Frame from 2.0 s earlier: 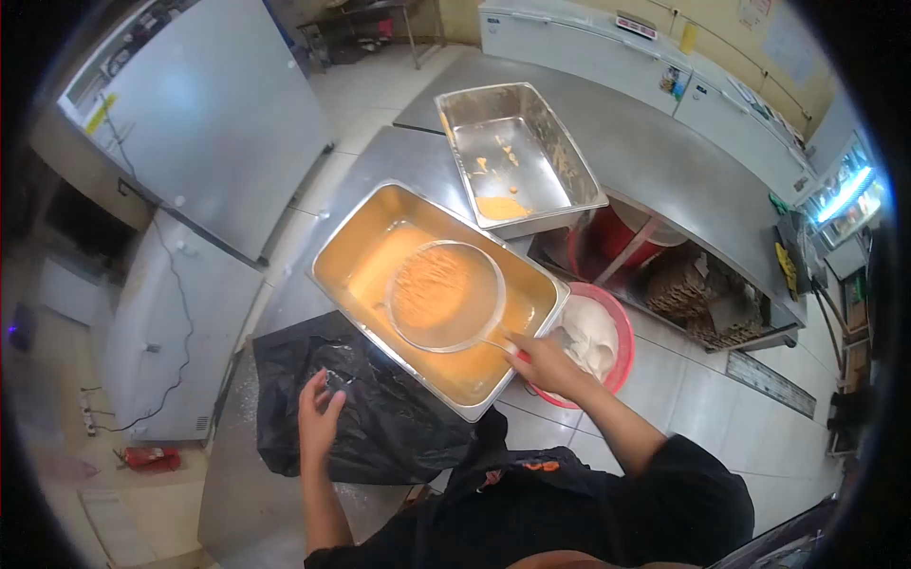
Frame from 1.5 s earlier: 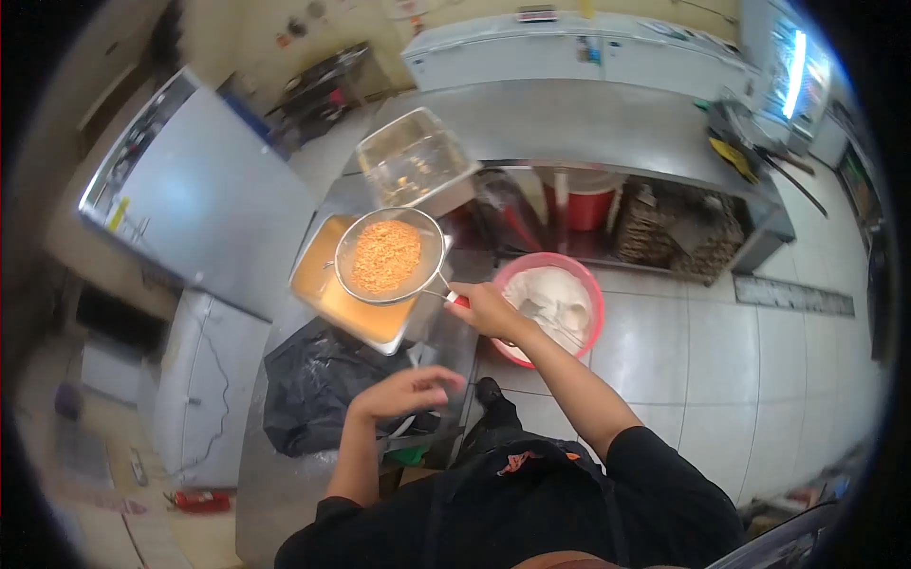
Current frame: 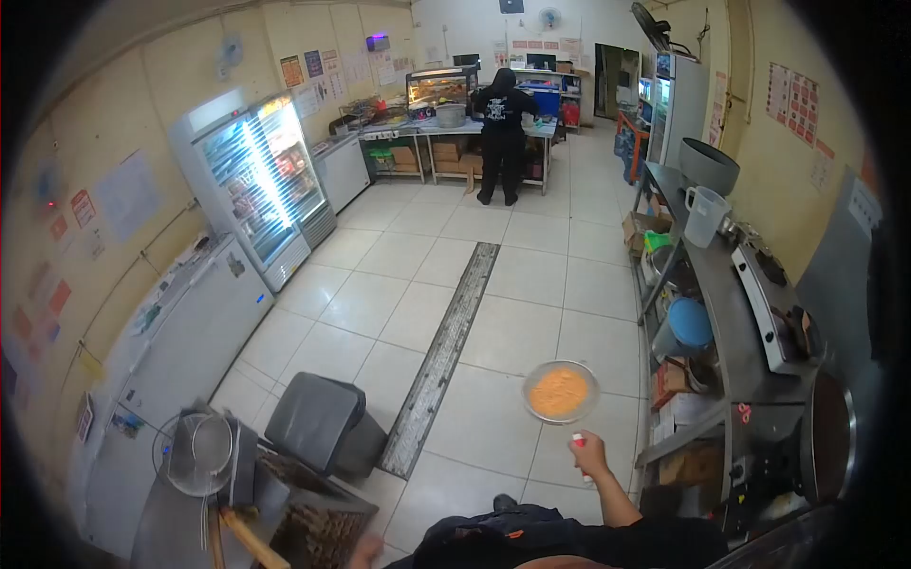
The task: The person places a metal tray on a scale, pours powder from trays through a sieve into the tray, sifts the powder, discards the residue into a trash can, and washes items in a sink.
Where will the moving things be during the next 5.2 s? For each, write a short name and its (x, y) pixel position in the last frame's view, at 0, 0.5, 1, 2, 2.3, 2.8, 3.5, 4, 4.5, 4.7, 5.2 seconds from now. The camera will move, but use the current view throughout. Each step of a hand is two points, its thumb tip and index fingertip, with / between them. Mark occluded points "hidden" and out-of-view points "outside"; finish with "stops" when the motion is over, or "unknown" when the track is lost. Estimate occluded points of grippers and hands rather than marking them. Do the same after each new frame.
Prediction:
mesh sieve with red handle: (561, 393) (345, 299) (287, 327) (290, 366) (292, 376) (306, 389) (383, 451) outside outside hidden hidden
left hand: (383, 527)/(380, 527) (361, 501)/(367, 506) (361, 479)/(364, 487) (474, 289)/(482, 297) (473, 279)/(478, 287) (441, 311)/(448, 320) (457, 387)/(458, 386) outside/(456, 557) outside outside unknown
right hand: (571, 443)/(572, 438) (369, 311)/(368, 308) (306, 311)/(305, 311) (303, 326)/(300, 329) (303, 335)/(302, 340) (307, 339)/(304, 349) (355, 403)/(357, 418) outside/(430, 568) outside outside unknown

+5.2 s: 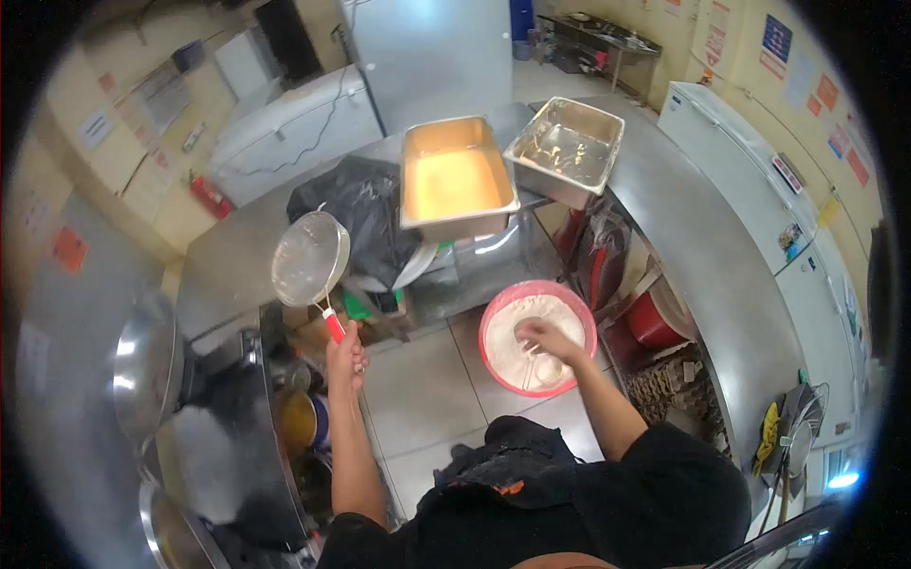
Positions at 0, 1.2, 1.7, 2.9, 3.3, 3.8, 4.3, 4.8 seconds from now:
mesh sieve with red handle: (310, 260) (454, 169) stops
steel tray with powder smears: (565, 149) (558, 94) (473, 59) (435, 79) (433, 78) (489, 64) (584, 137) (579, 155)
left hand: (349, 327)/(352, 337) (411, 178)/(407, 184) (415, 128)/(416, 121) (404, 103)/(407, 101) (406, 103)/(410, 101) (395, 120)/(399, 115) (384, 187)/(388, 202) (409, 196)/(403, 205)
right hand: (525, 332)/(522, 332) (584, 97)/(587, 91) (495, 79)/(496, 74) (415, 108)/(410, 109) (410, 110)/(407, 113) (509, 87)/(511, 82) (588, 145)/(594, 146) (533, 160)/(536, 167)

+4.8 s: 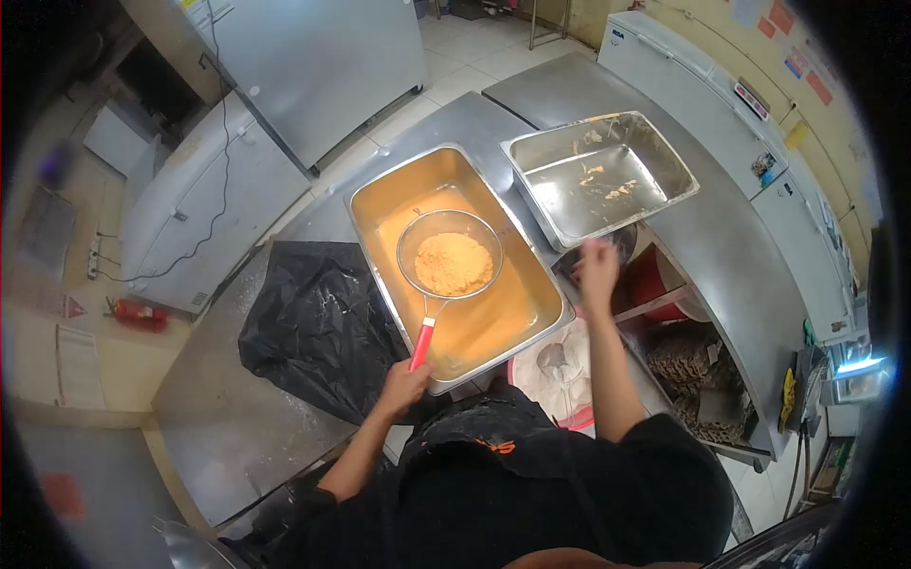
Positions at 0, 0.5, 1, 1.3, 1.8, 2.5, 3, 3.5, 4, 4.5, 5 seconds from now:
mesh sieve with red handle: (450, 256) (454, 231) (498, 291) (464, 264) (439, 227) (450, 257) (427, 225) (454, 261) (447, 240) (434, 225) (456, 263)
left hand: (433, 362)/(429, 377) (445, 345)/(430, 329) (366, 193)/(341, 176) (324, 180)/(312, 175) (313, 321)/(307, 313) (304, 373)/(299, 365) (316, 380)/(311, 371) (301, 369)/(298, 360) (308, 353)/(306, 343) (288, 353)/(286, 347) (301, 381)/(299, 376)
right hand: (582, 244)/(583, 248) (467, 307)/(464, 295) (510, 367)/(519, 343) (483, 332)/(493, 310) (471, 292)/(481, 270) (475, 307)/(481, 282) (463, 298)/(472, 277) (472, 315)/(483, 292) (474, 308)/(484, 285) (465, 288)/(475, 265) (477, 318)/(486, 292)

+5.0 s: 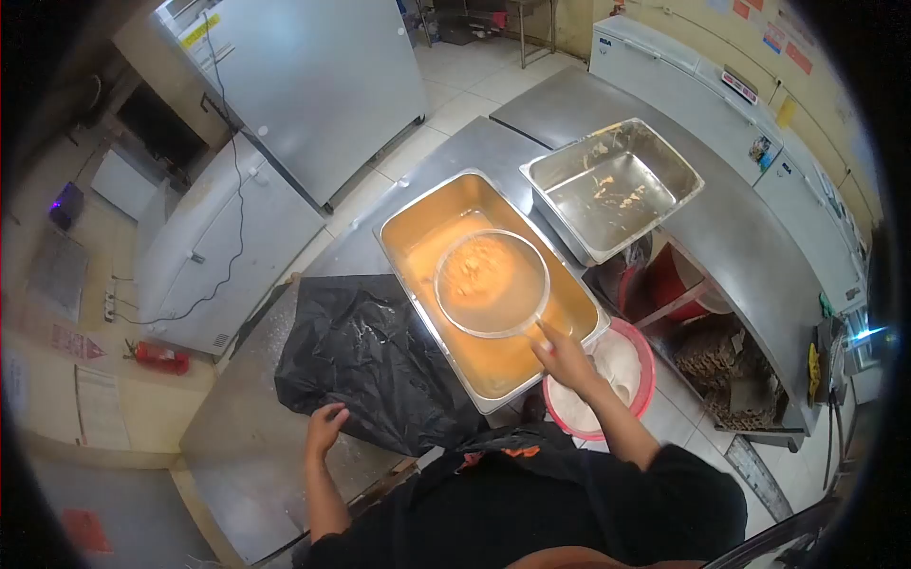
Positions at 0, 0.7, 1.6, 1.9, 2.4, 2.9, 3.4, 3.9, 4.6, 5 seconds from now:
mesh sieve with red handle: (491, 284) (498, 287) (475, 266) (463, 260) (500, 305) (681, 384) (736, 552) (770, 561) hidden hidden
left hand: (347, 413)/(343, 408) (368, 415)/(366, 409) (381, 410)/(378, 398) (392, 396)/(388, 378) (376, 381)/(380, 365) (565, 475)/(570, 469) (611, 470)/(605, 464) (763, 465)/(759, 460) (773, 484)/(769, 483) (799, 467)/(794, 467)
right hand: (524, 332)/(528, 307) (529, 330)/(535, 304) (523, 336)/(532, 311) (511, 331)/(520, 309) (526, 366)/(539, 341) (668, 472)/(676, 448) outside outside unknown

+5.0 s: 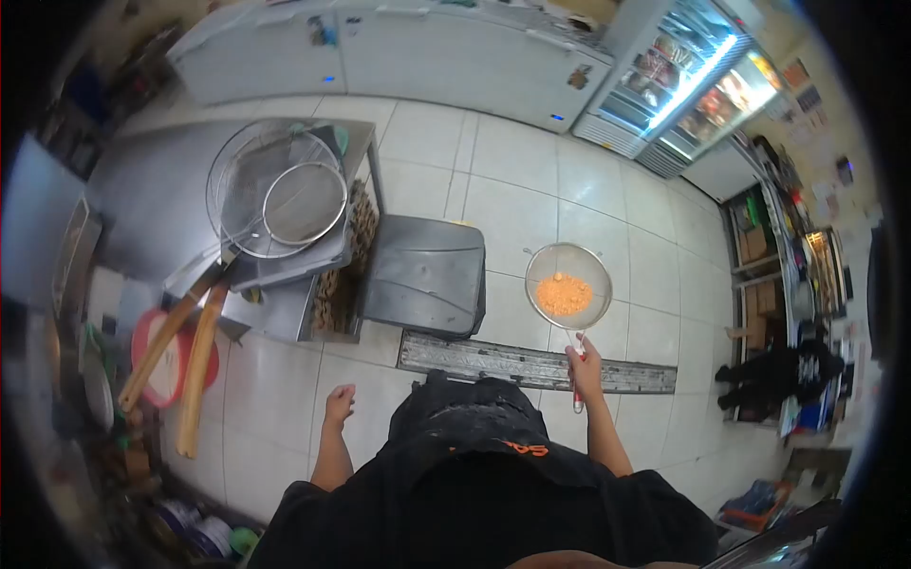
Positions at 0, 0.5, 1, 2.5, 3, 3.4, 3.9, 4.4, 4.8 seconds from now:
mesh sieve with red handle: (568, 287) (537, 210) (493, 216) (563, 197) (536, 134) (417, 73) (365, 41) (291, 37) (132, 80)
left hand: (352, 389)/(352, 388) (375, 429)/(374, 430) (473, 441)/(467, 438) (525, 398)/(522, 397) (508, 212)/(502, 223) (515, 246)/(515, 259) (363, 89)/(356, 95) (245, 91)/(221, 106) (212, 97)/(198, 123)
right hand: (568, 350)/(577, 336) (562, 254)/(563, 241) (540, 243)/(531, 227) (588, 227)/(577, 214) (569, 149)/(554, 144) (475, 75)/(452, 79) (399, 34)/(389, 42) (308, 33)/(305, 38) (152, 69)/(146, 81)

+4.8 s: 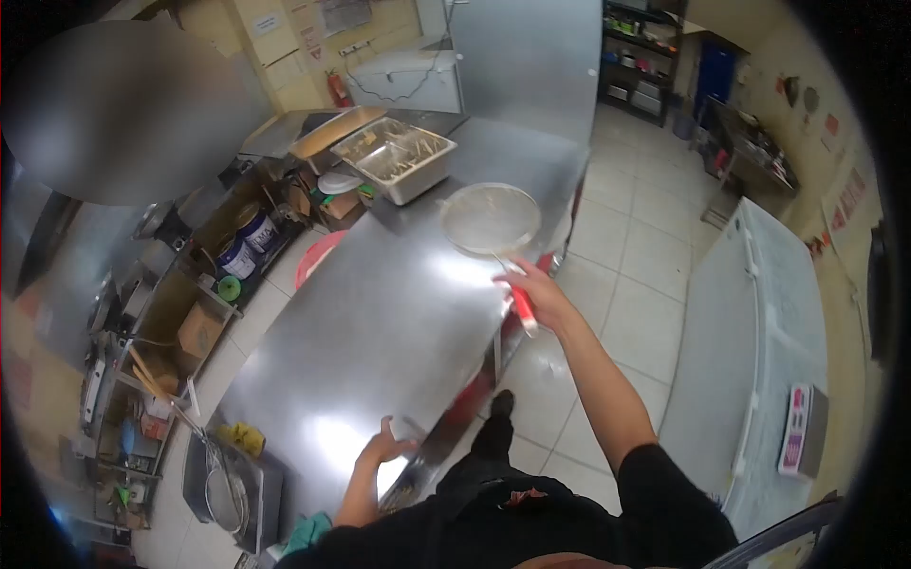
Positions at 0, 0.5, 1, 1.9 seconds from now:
mesh sieve with red handle: (491, 220) (455, 102) hidden hidden
left hand: (418, 440)/(385, 412) (542, 239)/(532, 237) (596, 186)/(591, 195) (663, 106)/(662, 106)
right hand: (507, 276)/(505, 258) (471, 132)/(459, 135) (667, 158)/(662, 164) (712, 177)/(713, 180)

